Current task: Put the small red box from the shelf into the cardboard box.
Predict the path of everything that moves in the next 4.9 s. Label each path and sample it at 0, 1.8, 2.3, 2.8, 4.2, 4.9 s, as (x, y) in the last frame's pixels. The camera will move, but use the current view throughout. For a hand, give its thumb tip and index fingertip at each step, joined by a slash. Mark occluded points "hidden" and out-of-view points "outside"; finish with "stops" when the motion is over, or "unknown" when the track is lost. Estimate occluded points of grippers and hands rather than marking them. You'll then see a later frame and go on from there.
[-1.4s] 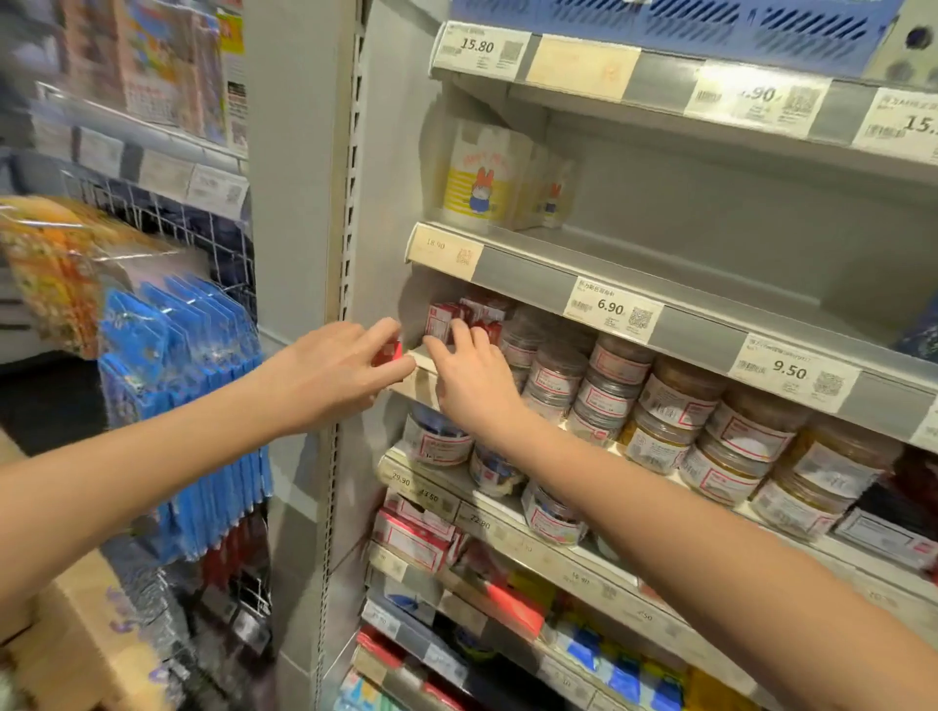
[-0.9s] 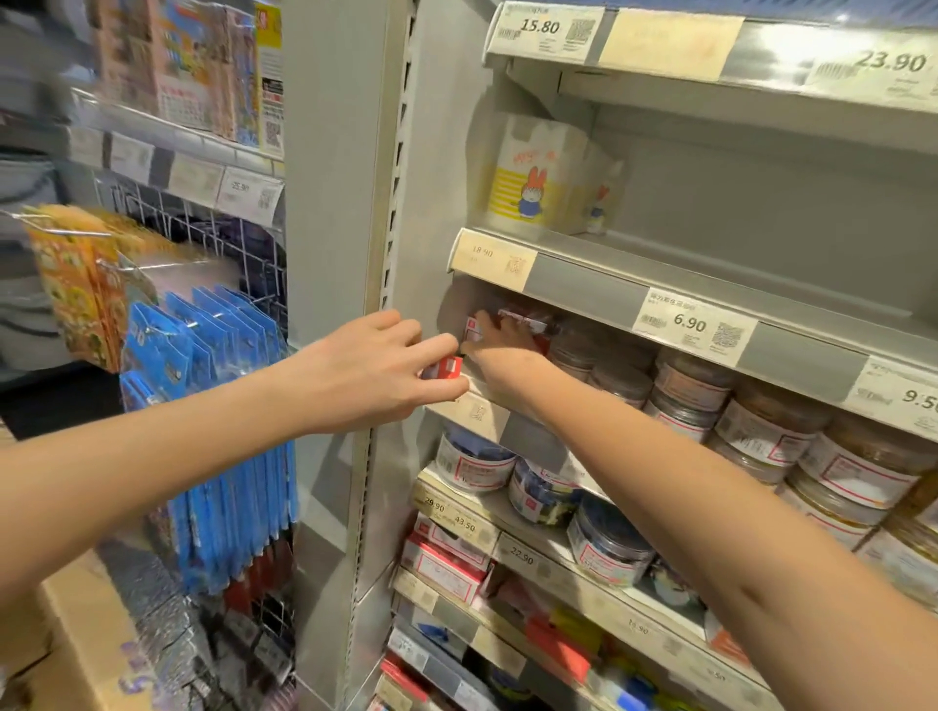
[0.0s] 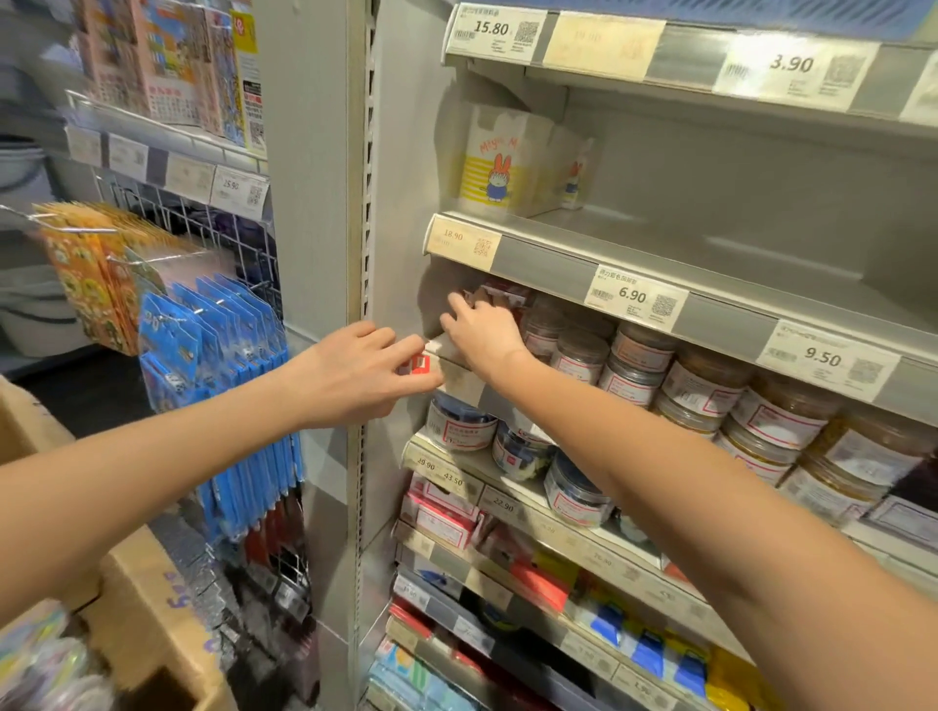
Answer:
small red box: (418, 364) hidden hidden outside outside outside
small red box: (472, 301) outside outside outside outside outside
right hand: (465, 330)/(449, 311) outside outside outside outside outside

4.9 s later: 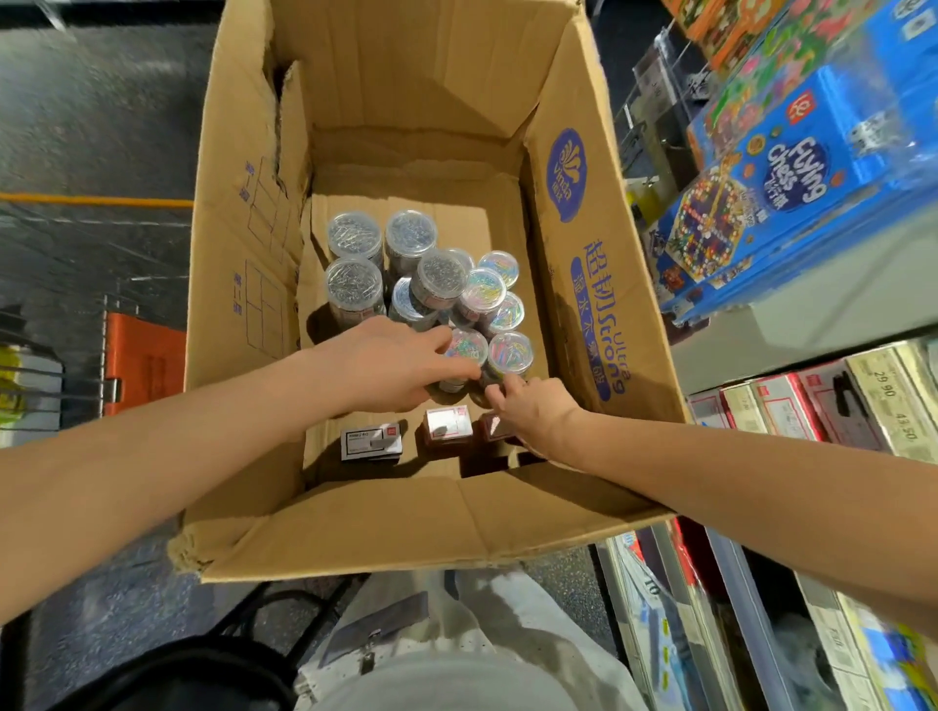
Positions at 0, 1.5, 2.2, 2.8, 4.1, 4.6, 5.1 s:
left hand: (442, 376)/(485, 354) outside outside outside outside outside outside
right hand: (520, 419)/(492, 378) outside outside outside outside outside outside

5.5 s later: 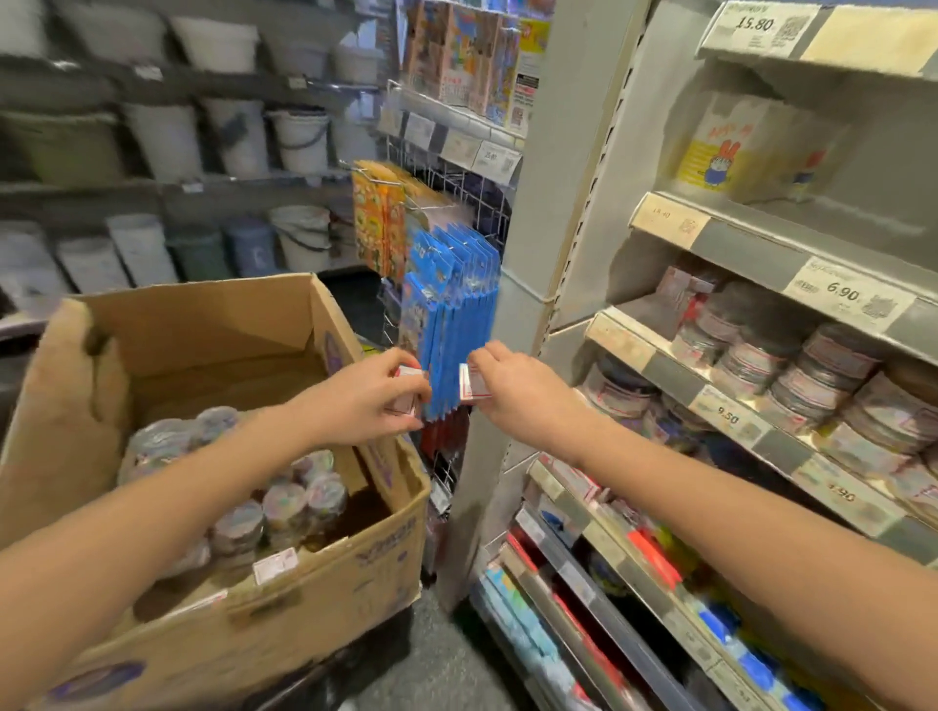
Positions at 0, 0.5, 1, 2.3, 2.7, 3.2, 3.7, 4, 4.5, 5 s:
small red box: (409, 391) (268, 440) (271, 511) (256, 534) (301, 526) (340, 528) (343, 522) (332, 532) stops
small red box: (472, 383) (340, 420) (333, 504) (326, 558) (339, 555) (339, 555) (339, 555) (339, 555) (339, 555) hidden
left hand: (415, 428)/(424, 403) (275, 460)/(304, 444) (266, 532)/(278, 501) (253, 548)/(269, 522) (298, 537)/(301, 525) (340, 542)/(348, 528) (339, 543)/(358, 512) (314, 506)/(327, 470) (366, 366)/(384, 334) (579, 352)/(599, 321)
right hand: (478, 394)/(475, 368) (324, 427)/(324, 402) (331, 493)/(314, 477) (326, 536)/(299, 536) (336, 445)/(308, 429) (340, 421)/(311, 403) (344, 424)/(323, 414) (328, 417)/(314, 405) (416, 376)/(413, 342) (631, 373)/(635, 330)

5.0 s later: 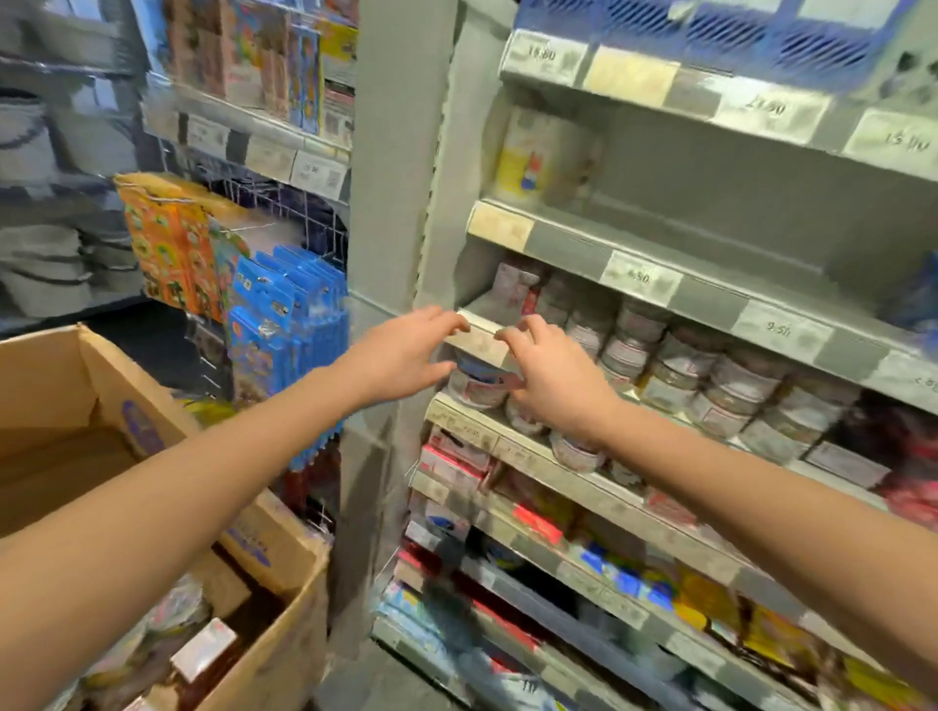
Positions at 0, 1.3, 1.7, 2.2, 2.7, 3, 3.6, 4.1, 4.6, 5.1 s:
small red box: hidden (528, 291) (491, 305) (476, 306) (479, 311) (476, 316) (436, 350) (280, 414) (106, 520) (64, 615)
small red box: hidden hidden (509, 282) (502, 275) (507, 276) (504, 276) (438, 314) (337, 372) (186, 477) (147, 557)
left hand: (453, 365)/(464, 331) (523, 311)/(528, 285) (481, 320)/(493, 286) (469, 325)/(482, 292) (472, 332)/(481, 306) (467, 339)/(477, 313) (437, 371)/(447, 331) (274, 440)/(293, 384) (122, 532)/(140, 469) (77, 628)/(89, 536)
right hand: (504, 375)/(498, 333) (548, 357)/(540, 326) (526, 324)/(524, 297) (506, 289)/(508, 272) (508, 301)/(527, 286) (506, 308)/(514, 292) (491, 304)/(481, 295) (346, 388)/(306, 369) (213, 476)/(166, 470) (153, 580)/(146, 540)

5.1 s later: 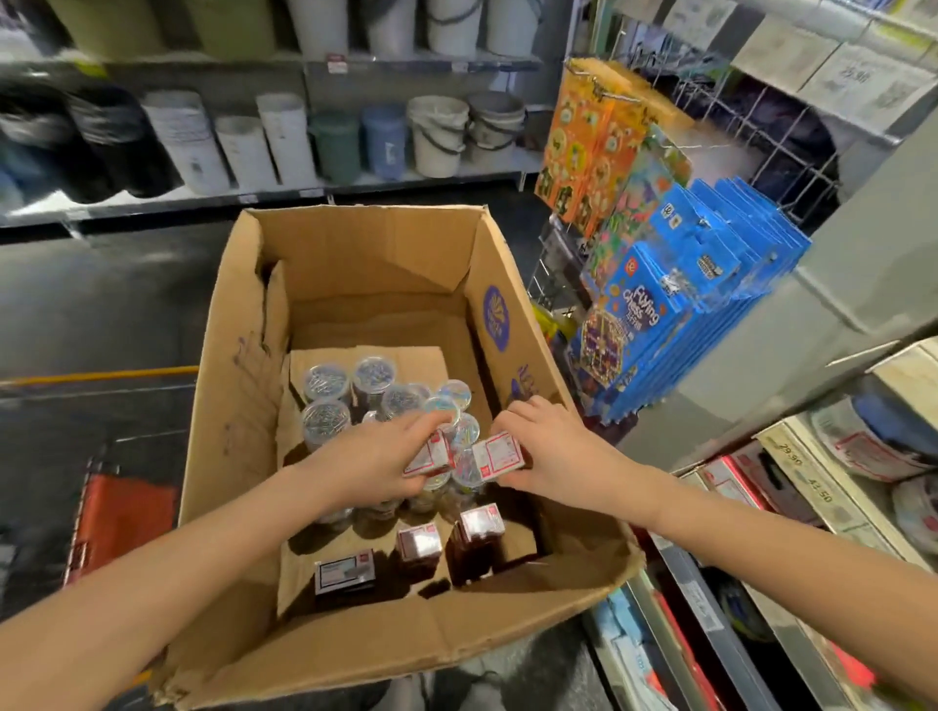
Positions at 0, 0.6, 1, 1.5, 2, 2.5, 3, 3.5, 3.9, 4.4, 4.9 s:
small red box: (428, 454) (416, 499) (440, 527) (440, 526) (425, 539) (425, 539) (425, 539) (425, 539) (425, 539) (425, 539) hidden
small red box: (497, 456) (481, 478) (484, 472) (489, 487) (461, 503) (410, 536) (408, 539) (426, 523) stops
left hand: (432, 469)/(456, 403) (414, 510)/(445, 465) (431, 541)/(439, 515) (425, 546)/(443, 523) (393, 547)/(437, 497) (362, 509)/(390, 458) (364, 511)/(390, 469) (375, 482)/(402, 436) (425, 467)/(457, 412) (358, 418)/(387, 368) (340, 440)/(366, 409)
right hand: (490, 472)/(492, 433) (493, 470)/(455, 456) (488, 474)/(476, 469) (492, 494)/(480, 468) (460, 512)/(460, 475) (407, 521)/(417, 497) (432, 516)/(414, 496) (415, 507)/(411, 463) (468, 509)/(481, 449) (437, 471)/(443, 407) (403, 424)/(373, 385)

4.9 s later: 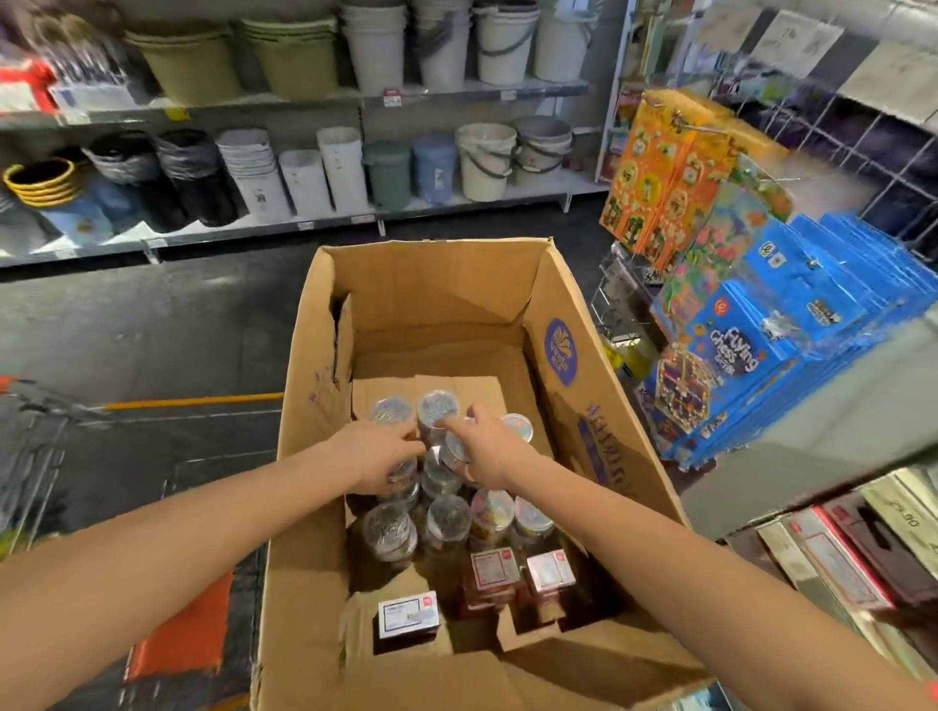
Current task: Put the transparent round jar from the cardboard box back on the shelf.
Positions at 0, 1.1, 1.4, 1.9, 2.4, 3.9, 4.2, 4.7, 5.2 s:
transparent round jars of silver clips: (397, 472) (398, 487) (390, 488) (670, 418) outside hidden hidden hidden hidden
transparent round jars of silver clips: (457, 449) (437, 476) (459, 466) (836, 543) hidden hidden hidden hidden hidden
left hand: (407, 477)/(432, 445) (401, 498)/(428, 464) (400, 501)/(422, 467) (698, 470)/(740, 423) unknown
right hand: (469, 461)/(438, 420) (436, 457)/(432, 446) (465, 458)/(453, 438) (817, 576)/(812, 503) unknown

